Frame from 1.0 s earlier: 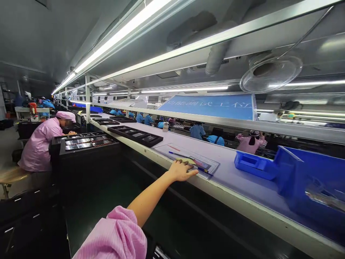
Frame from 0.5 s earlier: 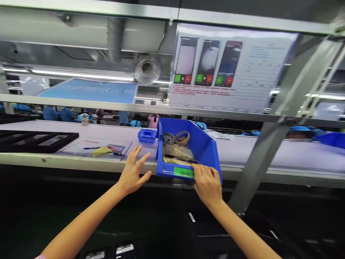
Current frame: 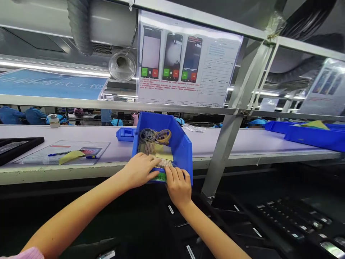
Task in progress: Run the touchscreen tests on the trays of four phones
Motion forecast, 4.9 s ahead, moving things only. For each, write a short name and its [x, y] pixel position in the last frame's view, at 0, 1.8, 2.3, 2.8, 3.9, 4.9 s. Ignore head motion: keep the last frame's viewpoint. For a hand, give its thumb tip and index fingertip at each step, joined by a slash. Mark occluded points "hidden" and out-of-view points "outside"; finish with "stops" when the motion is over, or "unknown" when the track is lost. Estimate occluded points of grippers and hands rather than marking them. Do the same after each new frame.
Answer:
yellow label sheet: [163, 154] hidden outside outside outside outside
pen with blue cap: [66, 153] [66, 153] [67, 154] hidden outside outside
large blue plastic bin: [162, 147] [153, 144] hidden hidden hidden hidden

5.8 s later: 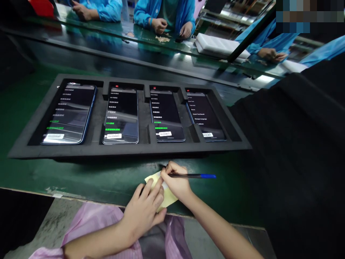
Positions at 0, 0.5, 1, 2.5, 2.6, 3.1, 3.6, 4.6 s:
pen with blue cap: [190, 176] [190, 176] [190, 176] [190, 177] [191, 177] [190, 177] [198, 178] [184, 176]
left hand: [167, 204]/[162, 190] [167, 204]/[162, 189] [167, 205]/[161, 190] [167, 205]/[162, 190] [167, 204]/[162, 189] [167, 205]/[162, 190] [161, 205]/[158, 190] [160, 202]/[160, 187]

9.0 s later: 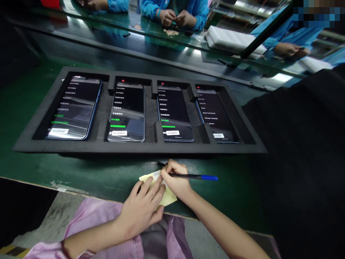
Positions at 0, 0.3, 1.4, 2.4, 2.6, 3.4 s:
yellow label sheet: [158, 189] [159, 189] [155, 199] [164, 203] [166, 200] [167, 196]
pen with blue cap: [190, 176] [190, 177] [185, 228] [183, 230] [194, 225] [249, 151]
left hand: [164, 203]/[164, 187] [163, 202]/[163, 186] [154, 193]/[153, 173] [163, 196]/[168, 199] [163, 191]/[170, 194] [160, 190]/[163, 192]
right hand: [163, 169]/[171, 177] [164, 169]/[171, 177] [165, 201]/[161, 194] [170, 196]/[166, 196] [183, 194]/[177, 199] [224, 127]/[220, 134]

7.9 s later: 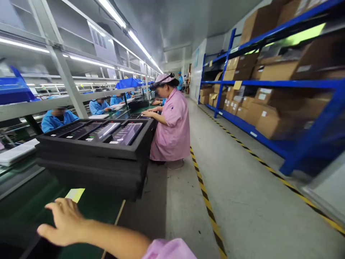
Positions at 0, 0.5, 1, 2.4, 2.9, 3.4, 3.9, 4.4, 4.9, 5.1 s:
right hand: [38, 232]/[41, 210] [36, 222]/[38, 221] [81, 197]/[88, 196] [55, 217]/[70, 205] outside/[49, 246] outside [30, 250]/[36, 255] [36, 252]/[47, 250] [40, 245]/[49, 236] outside

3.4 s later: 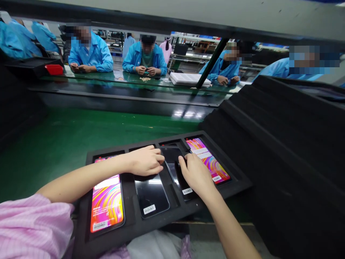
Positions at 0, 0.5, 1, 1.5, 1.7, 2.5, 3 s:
left hand: [163, 170]/[153, 172] [151, 173]/[151, 170] [138, 175]/[135, 170] [82, 185]/[92, 178] [72, 225]/[94, 202] [70, 257]/[98, 217] outside/[95, 213]
right hand: [181, 158]/[182, 163] [195, 159]/[187, 160] [201, 167]/[192, 165] [207, 167]/[198, 160] [168, 193]/[157, 184] [164, 196]/[151, 194] [172, 196]/[154, 194]

